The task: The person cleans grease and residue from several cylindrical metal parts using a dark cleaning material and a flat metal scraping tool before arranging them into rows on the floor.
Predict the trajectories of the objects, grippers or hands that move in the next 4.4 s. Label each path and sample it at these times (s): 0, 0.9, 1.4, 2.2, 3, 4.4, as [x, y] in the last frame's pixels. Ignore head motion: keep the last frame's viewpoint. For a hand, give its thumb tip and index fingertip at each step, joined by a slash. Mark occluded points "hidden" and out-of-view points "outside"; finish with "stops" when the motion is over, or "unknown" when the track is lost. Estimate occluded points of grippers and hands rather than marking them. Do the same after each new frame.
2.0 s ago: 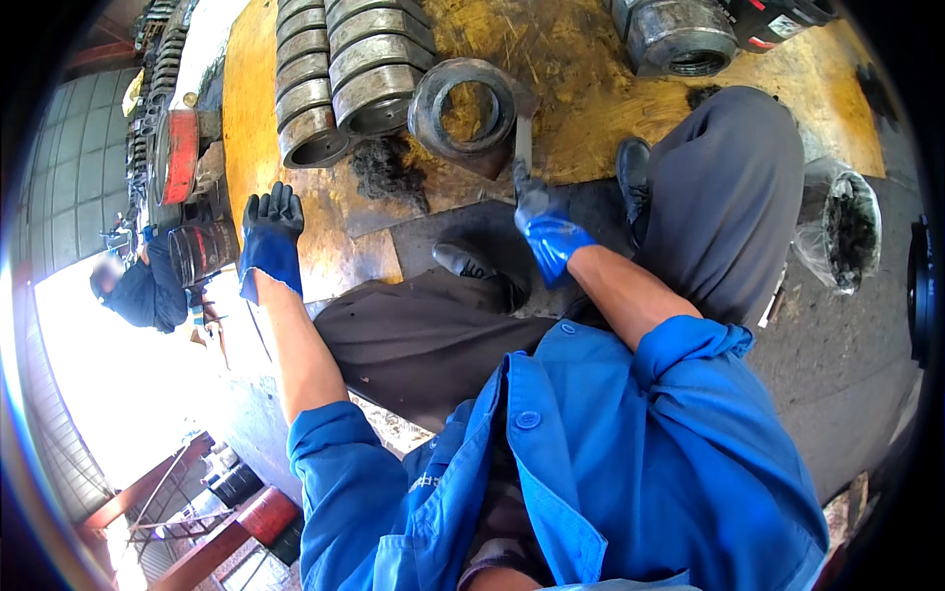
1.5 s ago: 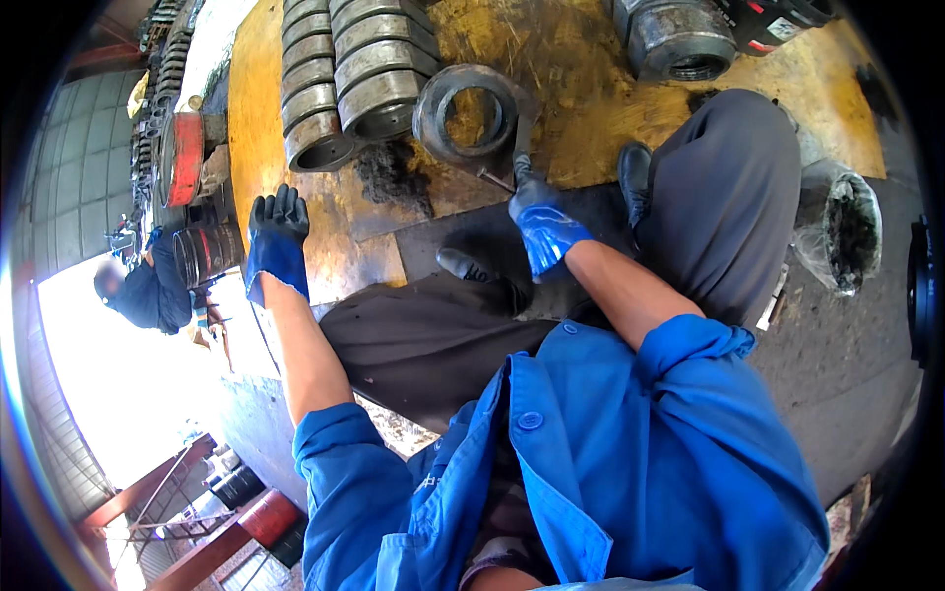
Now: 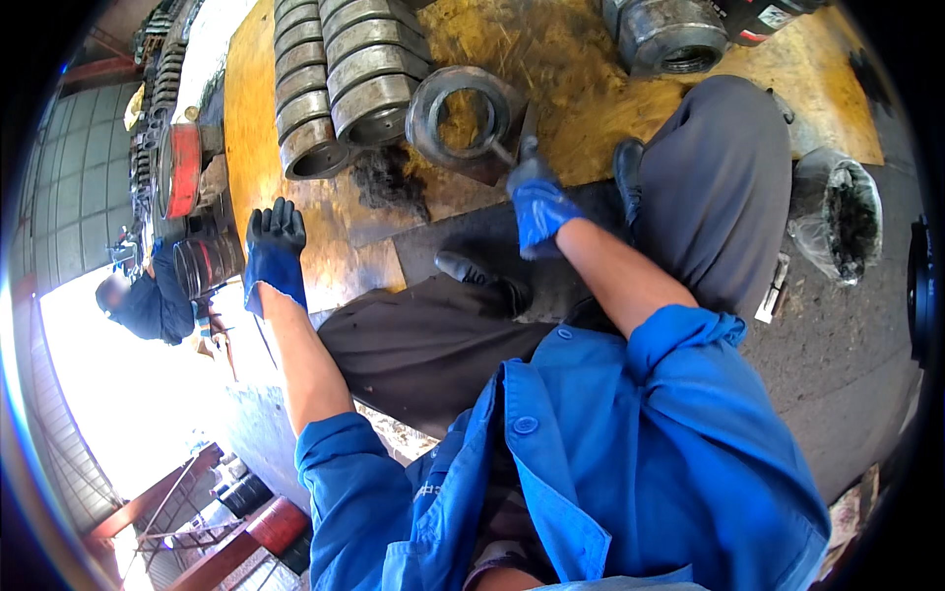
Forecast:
flat metal scraper with long bolt: [527, 136] [494, 167] [498, 185] [486, 188] [507, 185] [506, 155]
left hand: [256, 219]/[267, 201] [239, 234]/[248, 218] [251, 232]/[260, 223] [250, 244]/[259, 230] [264, 220]/[274, 210] [285, 172]/[281, 161]
right hand: [516, 165]/[524, 167] [492, 220]/[493, 190] [498, 231]/[500, 200] [486, 239]/[495, 211] [505, 235]/[513, 218] [522, 160]/[524, 158]

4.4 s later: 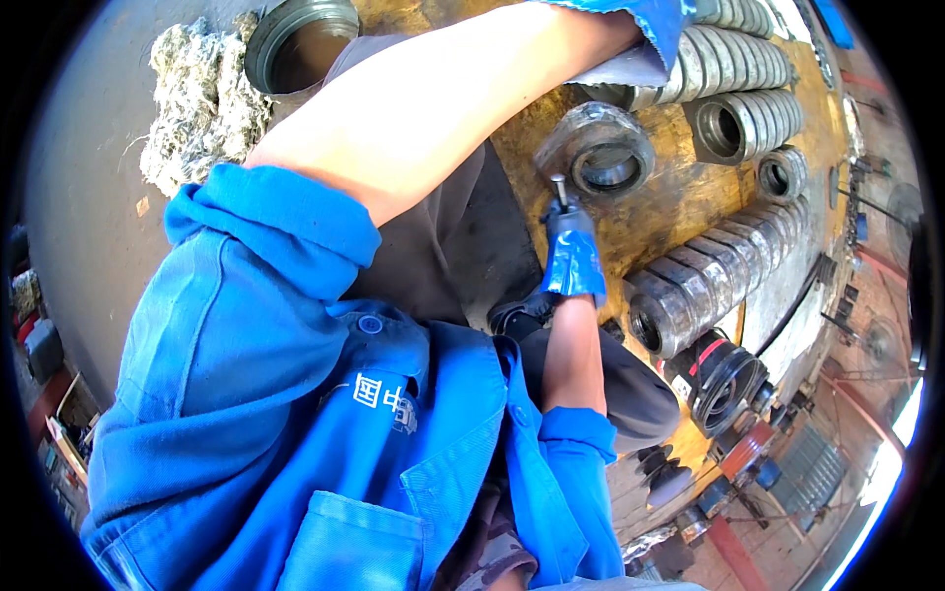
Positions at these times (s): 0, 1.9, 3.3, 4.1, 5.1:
flat metal scraper with long bolt: [558, 189] [634, 125] [583, 176] [579, 214] [551, 225]
right hand: [557, 207]/[555, 205] [645, 149]/[641, 146] [593, 202]/[598, 190] [575, 225]/[573, 216] [554, 265]/[536, 255]

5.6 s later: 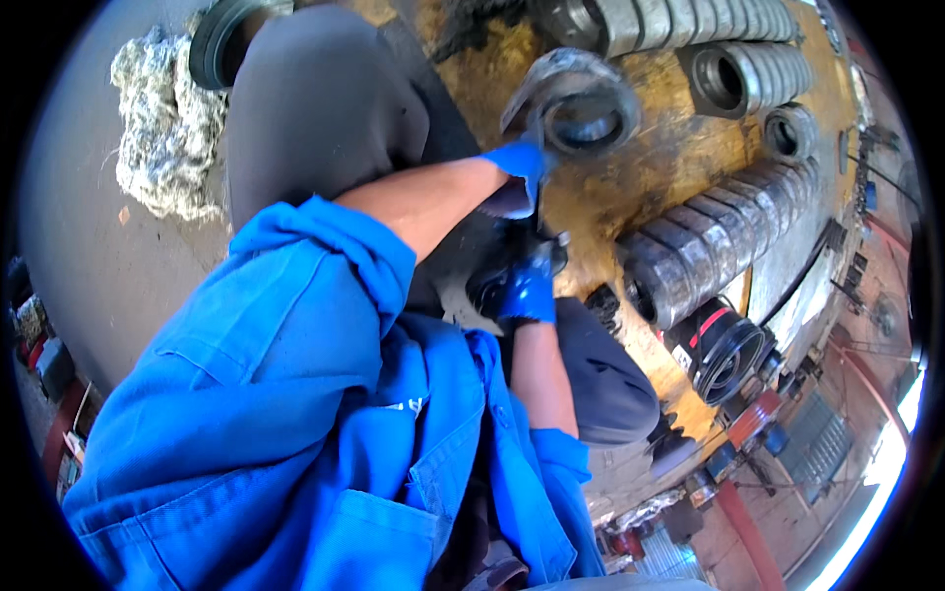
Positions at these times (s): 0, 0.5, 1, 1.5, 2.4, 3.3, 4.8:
flat metal scraper with long bolt: [536, 192] [549, 154] [539, 169] [539, 146] [598, 169] [549, 150] [509, 110]
left hand: [543, 164]/[548, 160] [567, 141]/[557, 138] [549, 152]/[545, 155] [554, 128]/[554, 130] [630, 161]/[624, 178] [564, 123]/[568, 137] outside
right hand: [518, 216]/[517, 208] [530, 213]/[516, 204] [522, 202]/[513, 197] [529, 188]/[507, 182] [572, 156]/[553, 158] [540, 165]/[539, 155] [477, 148]/[480, 148]

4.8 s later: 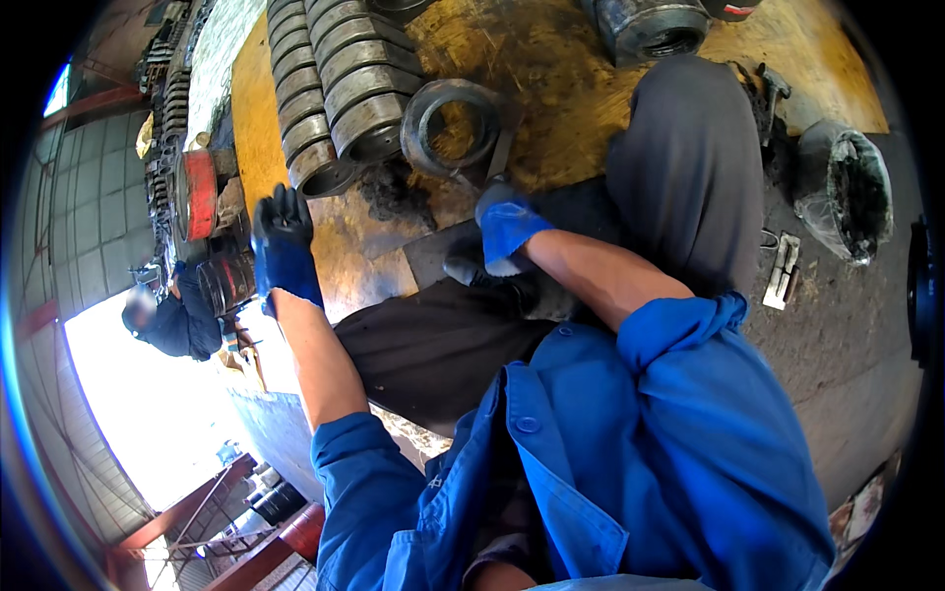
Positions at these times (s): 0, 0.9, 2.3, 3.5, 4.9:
flat metal scraper with long bolt: [499, 160] [524, 144] [522, 164] [539, 173] [549, 134]
left hand: [291, 168]/[302, 157] [279, 193]/[290, 181] [284, 192]/[293, 182] [298, 178]/[310, 163] [286, 152]/[305, 130]
right hand: [529, 193]/[533, 188] [512, 194]/[513, 189] [507, 212]/[511, 209] [524, 211]/[529, 213] [560, 159]/[563, 153]

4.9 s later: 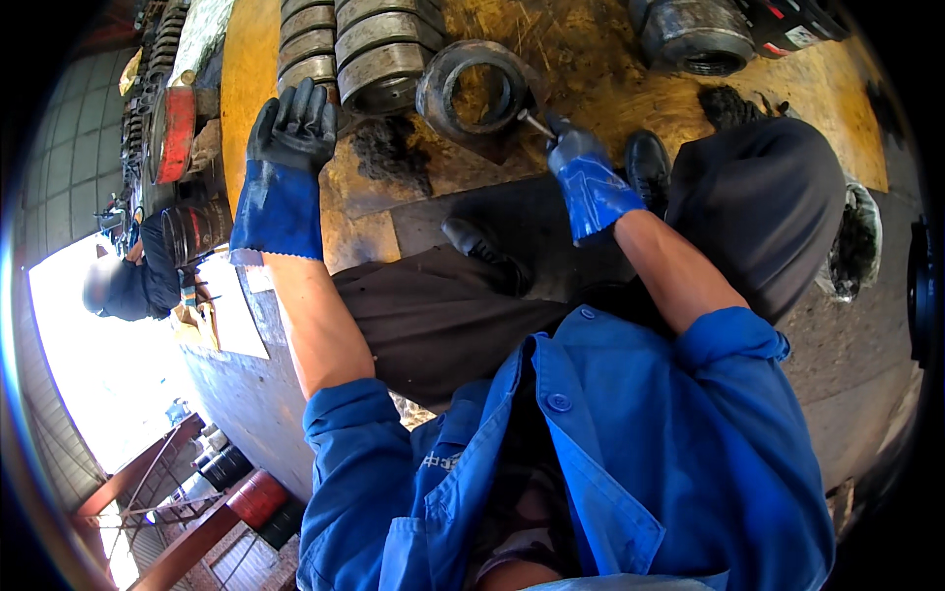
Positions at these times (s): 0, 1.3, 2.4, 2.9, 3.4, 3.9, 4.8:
flat metal scraper with long bolt: [548, 121] [532, 148] [461, 101] outside outside outside outside
left hand: [271, 107]/[296, 84] [267, 147]/[272, 123] [266, 169]/[282, 150] [388, 88]/[378, 79] [446, 76]/[445, 77] [438, 78]/[438, 79] [455, 101]/[428, 91]
right hand: [557, 147]/[557, 141] [540, 163]/[535, 158] [486, 97]/[491, 87] outside outside outside outside

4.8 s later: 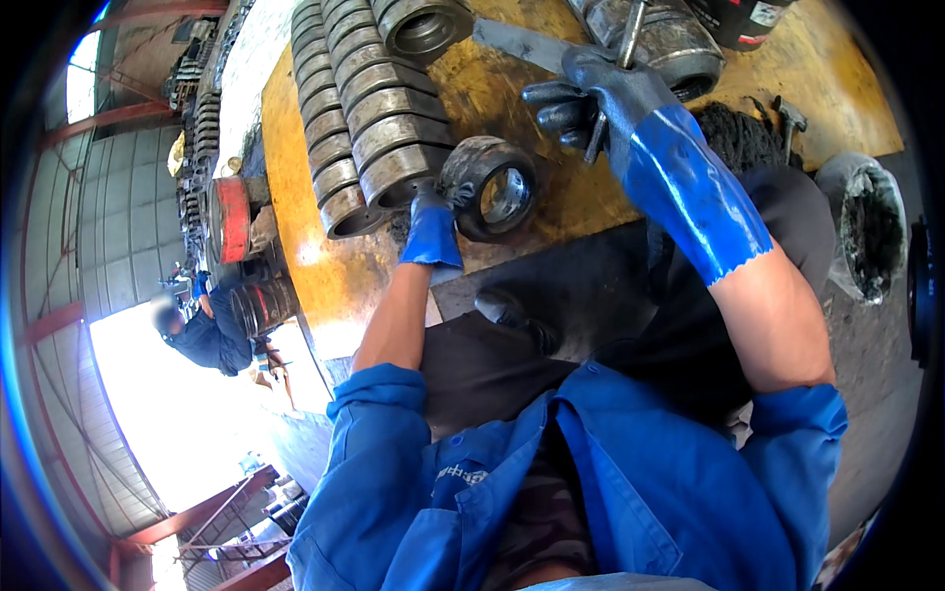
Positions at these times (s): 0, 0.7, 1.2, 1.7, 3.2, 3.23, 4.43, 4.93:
flat metal scraper with long bolt: [532, 49] [567, 83] [579, 96] [549, 111] [539, 104] [542, 110] [543, 112] [537, 96]
greasy cylindrical metal housing: [489, 188] [515, 193] [531, 190] [529, 172] stops
left hand: [470, 189]/[447, 181] [504, 181]/[459, 171] [535, 154]/[516, 128] [528, 152]/[511, 131] [520, 153]/[510, 130] stops
right hand: [576, 63]/[556, 72] [607, 89]/[601, 104] [577, 75]/[578, 94] [551, 86]/[551, 100] [560, 84]/[561, 99] [560, 87]/[561, 101] [545, 79]/[551, 95] [560, 67]/[558, 85]

